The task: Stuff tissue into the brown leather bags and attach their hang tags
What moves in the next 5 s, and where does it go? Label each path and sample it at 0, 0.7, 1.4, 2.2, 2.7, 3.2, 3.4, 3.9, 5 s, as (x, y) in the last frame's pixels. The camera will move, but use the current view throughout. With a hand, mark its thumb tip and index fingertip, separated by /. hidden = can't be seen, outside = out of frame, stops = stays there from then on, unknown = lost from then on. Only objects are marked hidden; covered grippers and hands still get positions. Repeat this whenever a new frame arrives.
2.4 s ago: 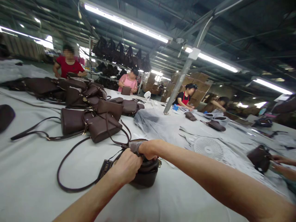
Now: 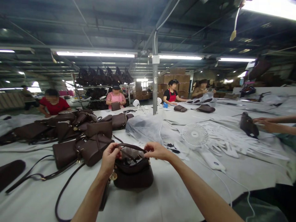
brown leather bag: (133, 169) (134, 171) (135, 170) (139, 180) (136, 182) (138, 184) (139, 187) (139, 191) (140, 190)
left hand: (122, 147)/(120, 147) (119, 156)/(121, 152) (122, 149)/(119, 142) (149, 175)/(146, 176) (142, 175)/(145, 179) (138, 171)/(142, 173) (140, 174)/(142, 176) (137, 173)/(138, 177) (143, 178)/(142, 180)
right hand: (145, 157)/(145, 153) (148, 164)/(150, 159) (148, 165)/(150, 161) (147, 172)/(150, 171) (142, 181)/(143, 175) (142, 179)/(143, 175) (144, 181)/(144, 179) (146, 186)/(146, 179) (145, 179)/(148, 182)

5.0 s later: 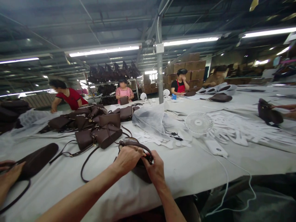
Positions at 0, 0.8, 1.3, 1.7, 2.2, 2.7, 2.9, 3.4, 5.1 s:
brown leather bag: (139, 163) (140, 162) (141, 155) (139, 159) (141, 159) (142, 157) (143, 157) (148, 154) (145, 150)
left hand: (141, 154)/(141, 156) (129, 153)/(126, 160) (127, 156)/(129, 149) (136, 161)/(140, 150) (137, 151)/(143, 152) (139, 155)/(143, 155) (140, 153)/(144, 154) (147, 154)/(152, 154) (145, 161)/(147, 160)
right hand: (143, 156)/(146, 158) (154, 152)/(155, 151) (156, 139)/(158, 136) (144, 147)/(145, 145) (144, 145)/(145, 148) (147, 143)/(147, 149) (148, 143)/(146, 144) (150, 144)/(152, 149) unknown

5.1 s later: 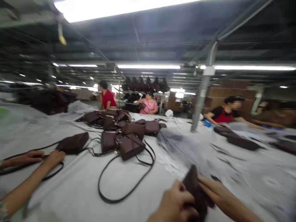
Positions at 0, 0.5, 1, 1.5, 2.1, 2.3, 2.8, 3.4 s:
brown leather bag: (194, 194) (194, 206) (202, 208) (194, 211) (199, 208) (200, 210) (194, 211) (185, 203)
left hand: (195, 213)/(198, 212) (190, 202)/(192, 193) (193, 201)/(191, 182) (187, 201)/(190, 184) (191, 201)/(192, 185) (190, 201)/(192, 186) (186, 194)/(188, 182) (180, 211)/(178, 189)

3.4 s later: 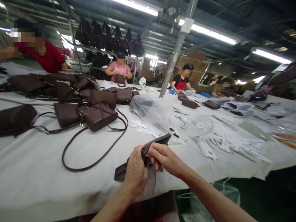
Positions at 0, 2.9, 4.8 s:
brown leather bag: (100, 117) (128, 131) hidden
left hand: (145, 162)/(144, 147) (122, 131)/(124, 133) unknown
right hand: (147, 150)/(151, 158) (152, 155)/(148, 150) (161, 127)/(158, 126)

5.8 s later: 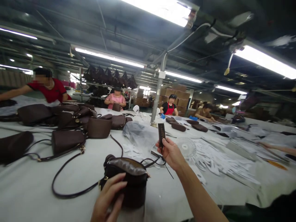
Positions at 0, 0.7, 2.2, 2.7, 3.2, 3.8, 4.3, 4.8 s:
brown leather bag: (127, 182) (111, 183) (111, 183) (109, 183) (109, 183) (110, 185) (109, 180) (113, 181)
black hang tag: (161, 134) (136, 167) (109, 201) (116, 194) (120, 188) (121, 183) (124, 180) (118, 187)
left hand: (121, 196)/(127, 186) (129, 210)/(131, 197) (103, 198)/(103, 204) (107, 169)/(110, 162) (104, 172)/(107, 168) (107, 163)/(111, 163) (106, 172)/(111, 164) (110, 169)/(113, 160)
right hand: (162, 139)/(162, 140) (135, 171)/(135, 171) (108, 202)/(106, 210) (109, 170)/(111, 174) (110, 166)/(113, 170) (112, 162)/(115, 165) (112, 163)/(111, 166) (114, 164)/(111, 165)

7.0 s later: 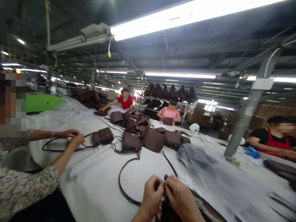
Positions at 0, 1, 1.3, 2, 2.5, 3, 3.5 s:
brown leather bag: (178, 208) (171, 189) (174, 192) (192, 211) outside outside outside

